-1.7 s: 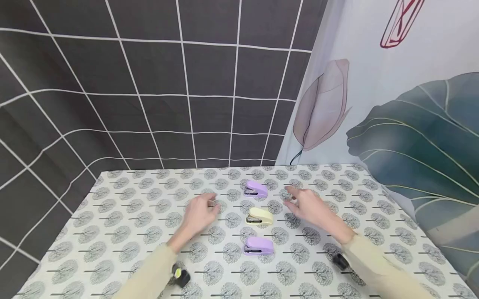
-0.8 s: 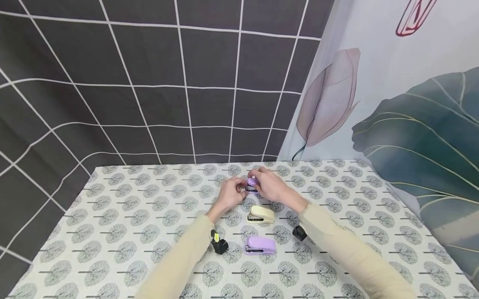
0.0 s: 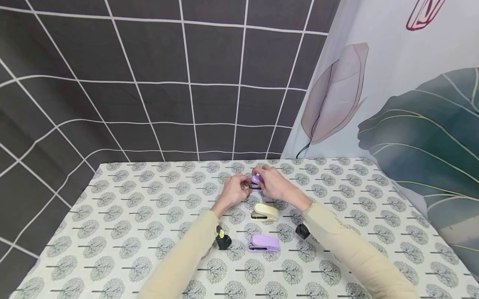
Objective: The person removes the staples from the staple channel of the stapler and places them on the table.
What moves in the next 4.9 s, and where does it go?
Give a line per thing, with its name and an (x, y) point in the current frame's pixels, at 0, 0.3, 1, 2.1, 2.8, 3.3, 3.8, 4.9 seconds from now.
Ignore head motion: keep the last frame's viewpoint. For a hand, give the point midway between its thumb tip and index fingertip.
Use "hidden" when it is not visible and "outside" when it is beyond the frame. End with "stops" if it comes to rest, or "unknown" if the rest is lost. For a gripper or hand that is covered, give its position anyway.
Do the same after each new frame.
purple stapler: (256, 183) (259, 184) (265, 185) (270, 185) (270, 185) (269, 186) (258, 186) (255, 187)
right hand: (260, 181) (263, 178) (277, 177) (287, 180) (290, 183) (281, 173) (263, 187) (261, 188)

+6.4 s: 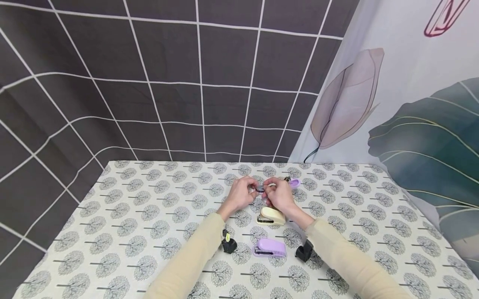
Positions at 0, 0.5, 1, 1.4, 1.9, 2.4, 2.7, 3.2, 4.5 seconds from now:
purple stapler: (261, 191) (261, 192) (262, 191) (265, 191) (267, 192) (273, 191) (275, 190) stops
strip of staples: (260, 187) (261, 186) (263, 185) (266, 182) (269, 180) (275, 178) (279, 177) (286, 176) (304, 179)
right hand: (267, 188) (268, 186) (270, 184) (273, 181) (277, 179) (284, 178) (288, 177) (295, 176) (314, 179)

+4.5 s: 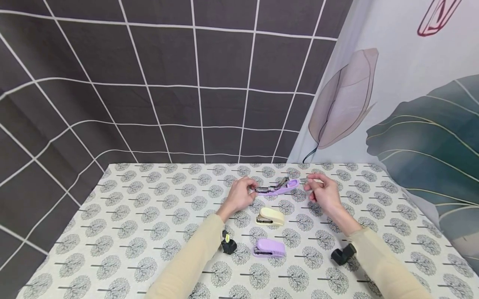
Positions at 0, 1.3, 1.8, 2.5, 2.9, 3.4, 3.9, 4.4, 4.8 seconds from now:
strip of staples: (302, 179) (303, 192) stops
left hand: (261, 192) (261, 192) (261, 192) (261, 192) (261, 192) (261, 192) (255, 191) (262, 220) (264, 222)
right hand: (313, 179) (311, 190) (311, 192) (312, 193) (312, 194) (313, 193) (302, 200) (270, 214) (269, 215)

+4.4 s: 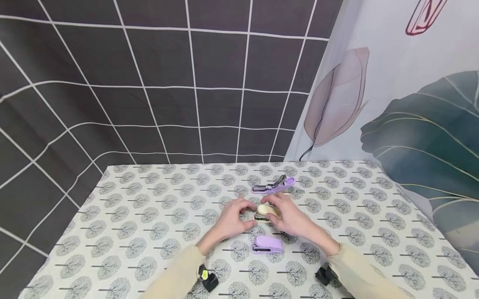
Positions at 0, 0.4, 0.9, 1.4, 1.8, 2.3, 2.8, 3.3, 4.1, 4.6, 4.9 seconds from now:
cream stapler: (265, 212) (263, 212) (262, 211) (261, 211) (266, 212) (268, 213) (271, 214) (273, 214) stops
right hand: (267, 211) (267, 212) (265, 212) (266, 212) (273, 210) (280, 209) (283, 208) (287, 209) (291, 209) stops

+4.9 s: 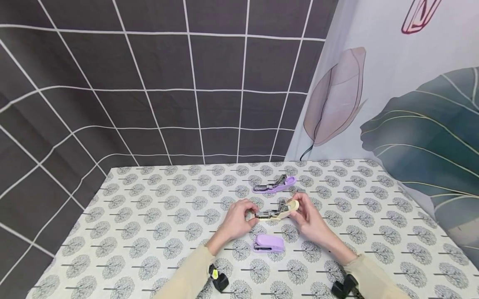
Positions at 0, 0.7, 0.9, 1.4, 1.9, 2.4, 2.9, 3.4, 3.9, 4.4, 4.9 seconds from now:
cream stapler: (277, 213) (278, 214) (279, 214) (278, 214) (278, 214) (265, 216) (262, 215) stops
right hand: (296, 209) (298, 211) (298, 212) (298, 211) (297, 204) (273, 216) (269, 218) (267, 219) (266, 218) stops

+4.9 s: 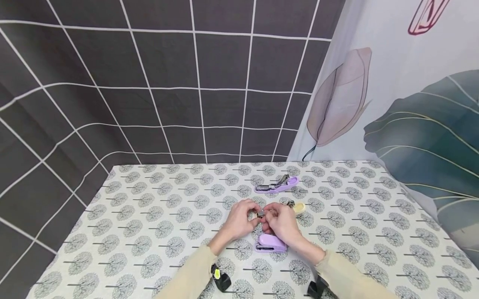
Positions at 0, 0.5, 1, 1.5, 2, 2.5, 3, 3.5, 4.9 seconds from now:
cream stapler: (260, 216) (260, 216) (262, 216) (264, 216) (267, 216) (273, 216) (278, 214) stops
strip of staples: hidden hidden (263, 211) (266, 209) (273, 206) (279, 204) (287, 202) (297, 200) (312, 206)
right hand: (267, 214) (268, 214) (270, 212) (273, 209) (280, 206) (288, 205) (297, 202) (306, 201) (322, 208)

